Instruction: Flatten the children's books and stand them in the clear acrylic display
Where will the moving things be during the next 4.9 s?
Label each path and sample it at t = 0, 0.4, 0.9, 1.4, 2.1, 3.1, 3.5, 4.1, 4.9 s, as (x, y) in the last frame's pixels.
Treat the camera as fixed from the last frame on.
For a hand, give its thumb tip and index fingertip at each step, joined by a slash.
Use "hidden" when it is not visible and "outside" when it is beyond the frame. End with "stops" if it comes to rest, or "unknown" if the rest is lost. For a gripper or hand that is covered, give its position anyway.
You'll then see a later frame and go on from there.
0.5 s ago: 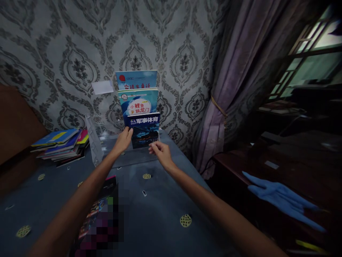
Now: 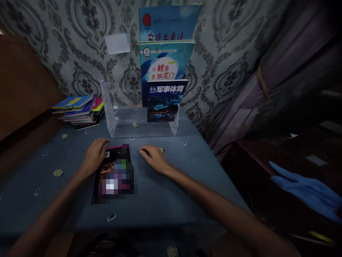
pink and black book with purple burst cover: (113, 172) (116, 170) (126, 168) stops
left hand: (107, 145)/(110, 144) (96, 172)/(103, 162) (111, 158)/(117, 153) (115, 153)/(121, 149) (130, 151)/(137, 146) (133, 146)/(140, 140) (134, 150)/(140, 145) (132, 151)/(134, 145) (140, 156)/(145, 150)
right hand: (140, 151)/(138, 153) (129, 165)/(125, 161) (139, 162)/(134, 160) (139, 155)/(134, 153) (139, 157)/(134, 153) (136, 154)/(132, 147) (139, 153)/(137, 146) (141, 148)/(138, 143) (144, 142)/(140, 140)

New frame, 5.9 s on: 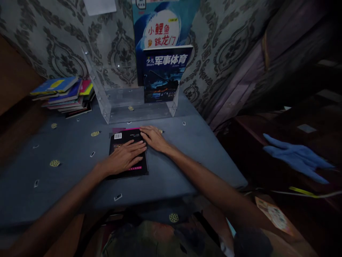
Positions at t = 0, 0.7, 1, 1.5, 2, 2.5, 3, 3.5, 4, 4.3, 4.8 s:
left hand: (142, 158)/(149, 149) (146, 180)/(152, 166) (149, 190)/(152, 171) (157, 195)/(149, 170) (136, 198)/(127, 175) (125, 197)/(119, 183) (122, 195)/(117, 178) stops
right hand: (141, 133)/(136, 130) (141, 134)/(137, 130) (141, 135)/(137, 131) (138, 155)/(135, 142) (138, 155)/(135, 142) (106, 198)/(99, 183) (109, 168)/(103, 159) (115, 143)/(111, 137) (129, 139)/(125, 131) (135, 141)/(130, 131) (141, 148)/(136, 138)

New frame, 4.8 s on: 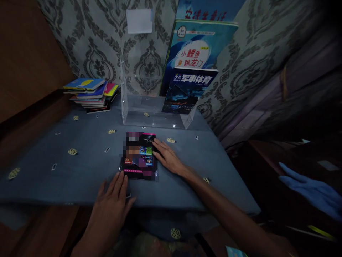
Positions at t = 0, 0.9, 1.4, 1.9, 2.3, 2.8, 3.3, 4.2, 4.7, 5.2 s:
pink and black book with purple burst cover: (139, 154) (139, 154) (139, 154) (139, 154) (139, 154) (139, 154) (139, 156) (157, 127) (149, 155) (150, 156)
left hand: (132, 194)/(128, 176) (145, 189)/(149, 176) (156, 157)/(159, 150) (156, 144)/(158, 139) (154, 163)/(160, 154) (148, 189)/(155, 174) (134, 148)/(132, 140) (141, 132)/(146, 124) (136, 157)/(144, 151) (148, 141)/(150, 136)
right hand: (153, 153)/(150, 142) (158, 191)/(152, 173) (159, 194)/(153, 178) (160, 194)/(153, 178) (160, 193)/(153, 178) (162, 194)/(152, 180) (150, 160)/(146, 151) (172, 135)/(167, 130) (164, 159)/(156, 156) (158, 156)/(151, 150)

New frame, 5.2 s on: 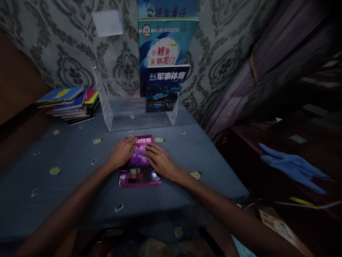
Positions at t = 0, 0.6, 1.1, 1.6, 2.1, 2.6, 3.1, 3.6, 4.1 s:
pink and black book with purple burst cover: (140, 160) (140, 160) (140, 160) (138, 158) (141, 160) (150, 131) (165, 80) (163, 81) (167, 89)
left hand: (135, 145)/(138, 139) (143, 146)/(146, 139) (164, 205)/(177, 189) (129, 157)/(126, 145) unknown
right hand: (147, 158)/(140, 154) (150, 142)/(144, 136) (148, 142)/(143, 136) (148, 175)/(146, 157) (148, 170)/(151, 149) (157, 131)/(163, 114) (176, 79)/(192, 54) (180, 77)/(191, 55) (178, 92)/(188, 75)

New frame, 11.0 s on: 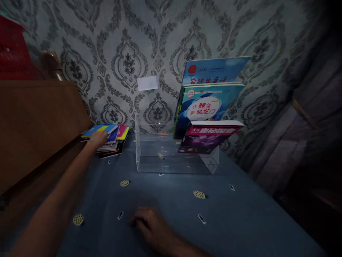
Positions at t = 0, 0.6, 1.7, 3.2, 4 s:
light blue book with yellow patch: (100, 131) (111, 199) (146, 224) (168, 229) (168, 229)
left hand: (106, 135)/(105, 137) (87, 217)/(92, 196) (140, 198)/(134, 183) (180, 198)/(181, 186) (182, 206)/(184, 196)
right hand: (138, 223)/(127, 226) (145, 195)/(139, 194) (159, 201)/(152, 192) (188, 195)/(180, 184) (187, 195)/(176, 186)

